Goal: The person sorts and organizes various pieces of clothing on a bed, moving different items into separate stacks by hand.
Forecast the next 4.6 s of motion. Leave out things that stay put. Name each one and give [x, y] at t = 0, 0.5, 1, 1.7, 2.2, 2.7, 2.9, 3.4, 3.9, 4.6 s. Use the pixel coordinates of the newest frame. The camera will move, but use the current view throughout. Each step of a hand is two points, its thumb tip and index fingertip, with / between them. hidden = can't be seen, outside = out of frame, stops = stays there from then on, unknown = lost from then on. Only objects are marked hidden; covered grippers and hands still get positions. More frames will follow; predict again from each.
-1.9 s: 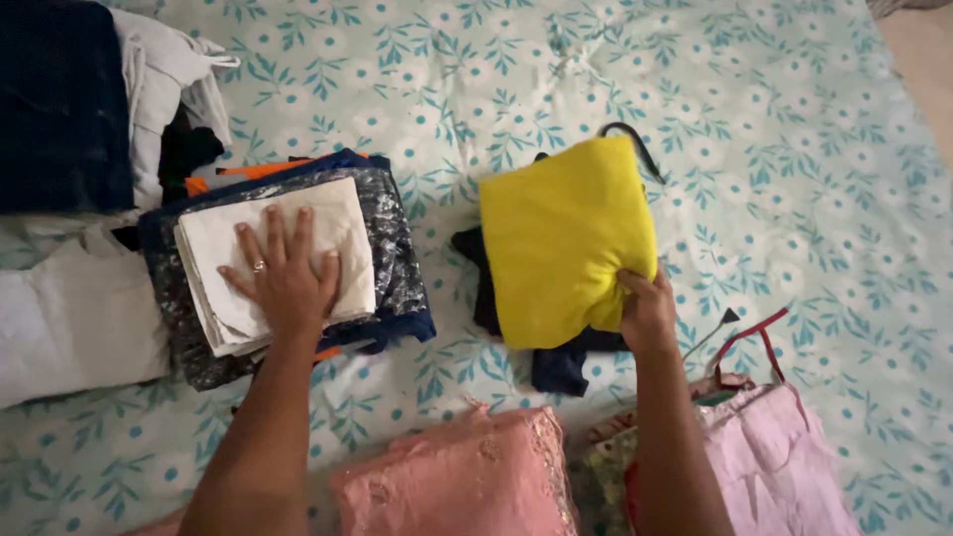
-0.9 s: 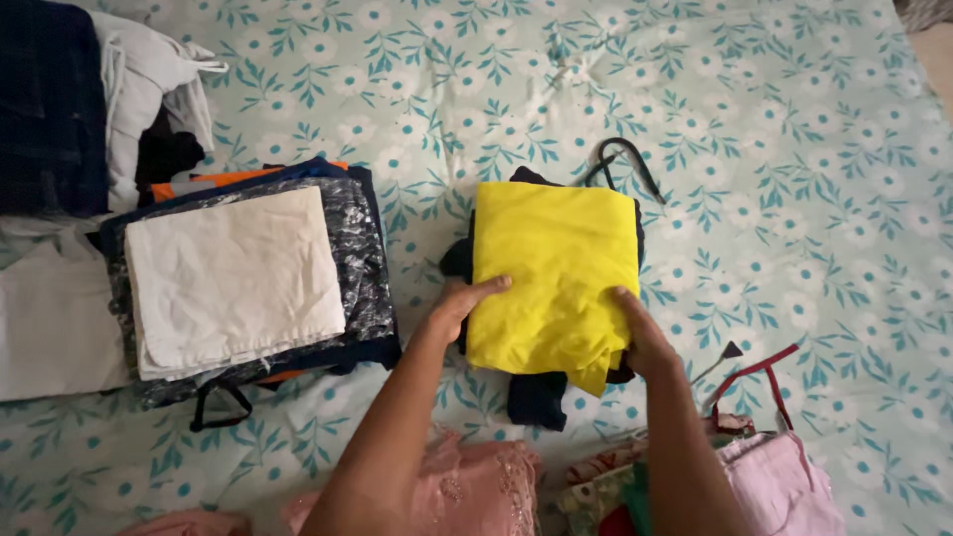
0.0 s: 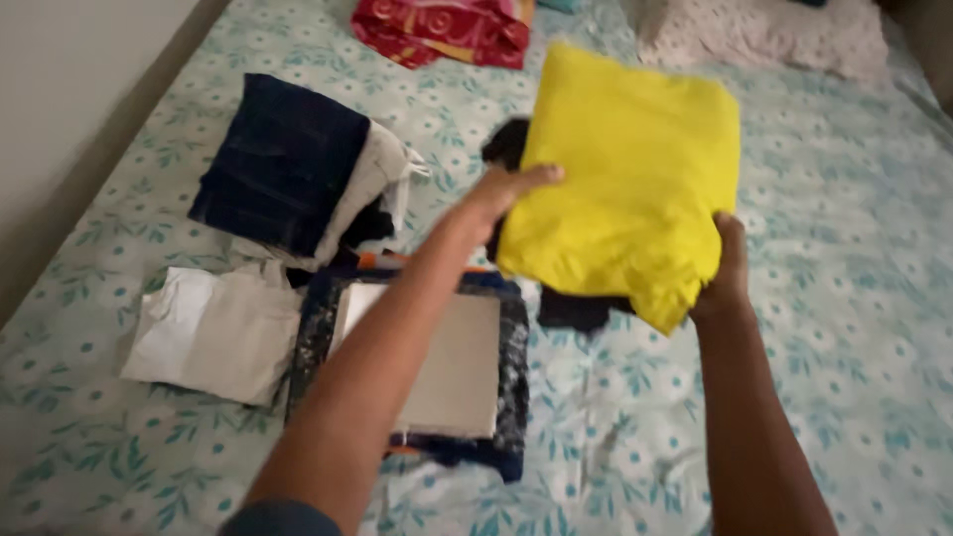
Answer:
folded yellow garment on dark clothes: [625, 185] [475, 186] [474, 186] [465, 196] stops
left hand: [556, 172]/[546, 173] [439, 241]/[425, 214] [443, 296]/[425, 259] [383, 355]/[366, 312] [352, 375]/[330, 332] outside outside outside [35, 513]/[24, 469] [169, 324]/[145, 288]
right hand: [727, 212]/[681, 189] [509, 246]/[533, 235] [448, 249]/[461, 210] [427, 340]/[441, 302] [461, 364]/[494, 331] outside outside outside outside/[55, 532] [265, 208]/[309, 191]

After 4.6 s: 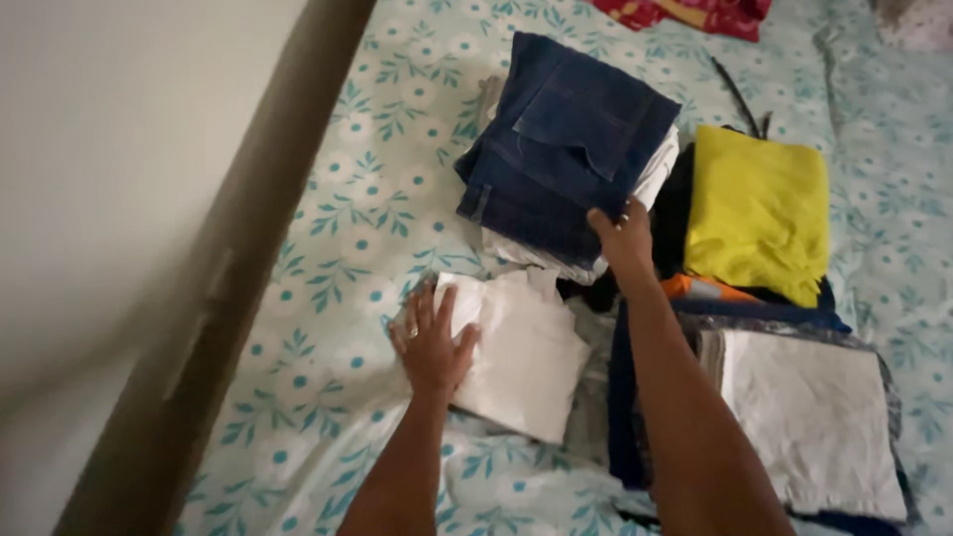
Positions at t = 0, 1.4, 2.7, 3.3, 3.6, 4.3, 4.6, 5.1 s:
folded blue jeans: [567, 149] [413, 206] [363, 362] stops
folded white garment: [657, 171] [657, 171] [579, 108] [372, 260] [360, 262] stops
white garment with drawstring: [536, 259] [536, 259] [536, 259] [536, 259] [536, 259] [557, 182] [552, 177] [557, 195]
left hand: [473, 331]/[449, 290] [465, 337]/[442, 313] [468, 330]/[441, 312] [462, 336]/[436, 320] [456, 336]/[432, 320] [462, 339]/[443, 321] stops
right hand: [590, 214]/[623, 196] [480, 213]/[474, 195] [592, 132]/[613, 112] [371, 357]/[358, 296] [359, 300]/[360, 254] [593, 207]/[607, 194] [600, 186]/[599, 178] [558, 173]/[578, 128]

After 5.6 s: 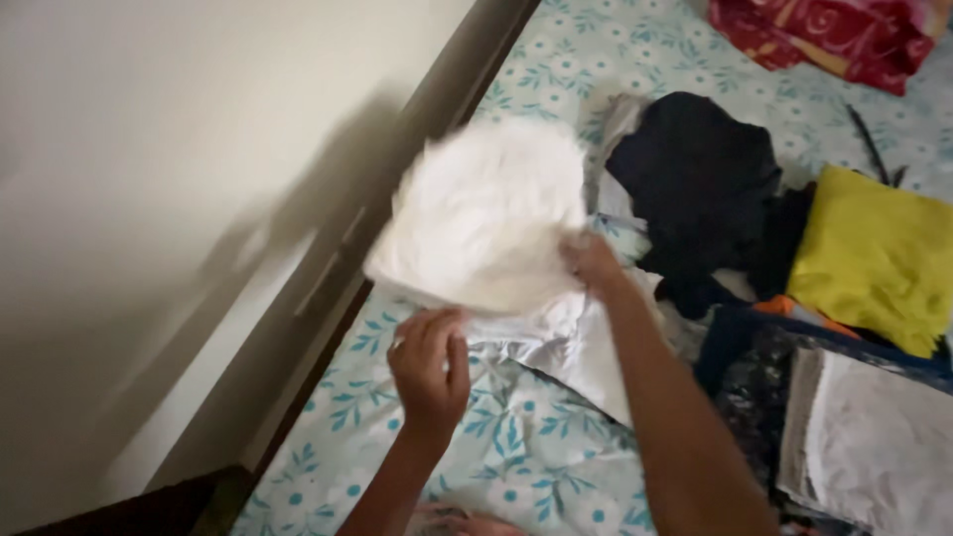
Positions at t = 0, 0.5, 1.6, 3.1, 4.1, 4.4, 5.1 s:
white garment with drawstring: [484, 220] [496, 218] [507, 216] [442, 265] stops
black pants: [694, 186] [694, 186] [668, 197] outside outside outside outside
left hand: [456, 332]/[460, 318] [523, 251]/[504, 212] [522, 256]/[504, 214] [644, 502]/[658, 366] outside outside unknown
right hand: [553, 241]/[557, 238] [534, 241]/[553, 209] [620, 272]/[647, 254] outside unknown

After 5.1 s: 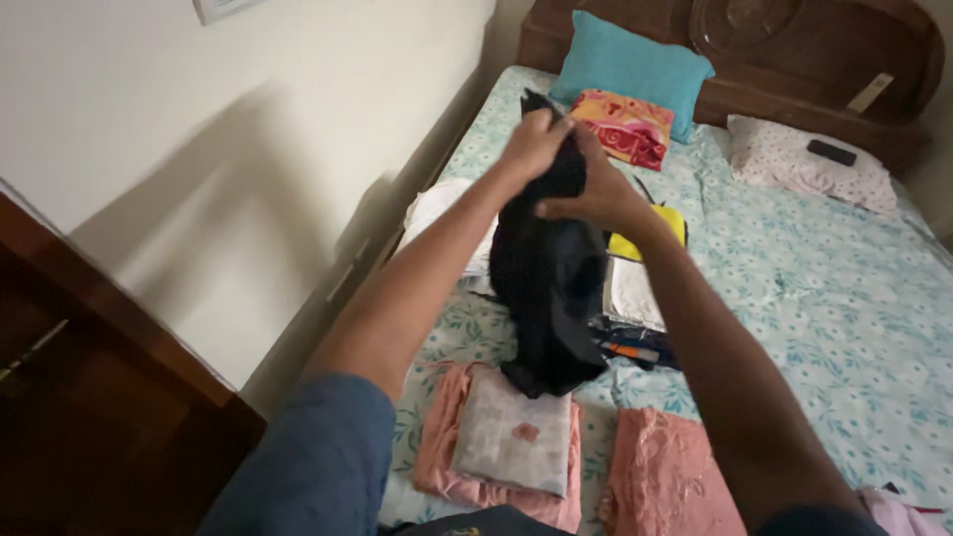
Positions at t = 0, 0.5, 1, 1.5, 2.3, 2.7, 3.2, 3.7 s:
black pants: [548, 261] [570, 216] [585, 175] [569, 197] [601, 206] [532, 325] [534, 297] [558, 284]
left hand: [575, 115]/[558, 126] [603, 96]/[560, 32] [587, 33]/[575, 43] [626, 91]/[628, 63] [560, 206]/[573, 210] [559, 176]/[576, 203] [568, 197]/[571, 210] [473, 269]/[484, 257]
right hand: [549, 213]/[576, 130] [664, 79]/[660, 49] [661, 27]/[675, 13] [618, 65]/[637, 9] outside [634, 161]/[626, 158] [568, 273]/[587, 218] [579, 237]/[581, 225]

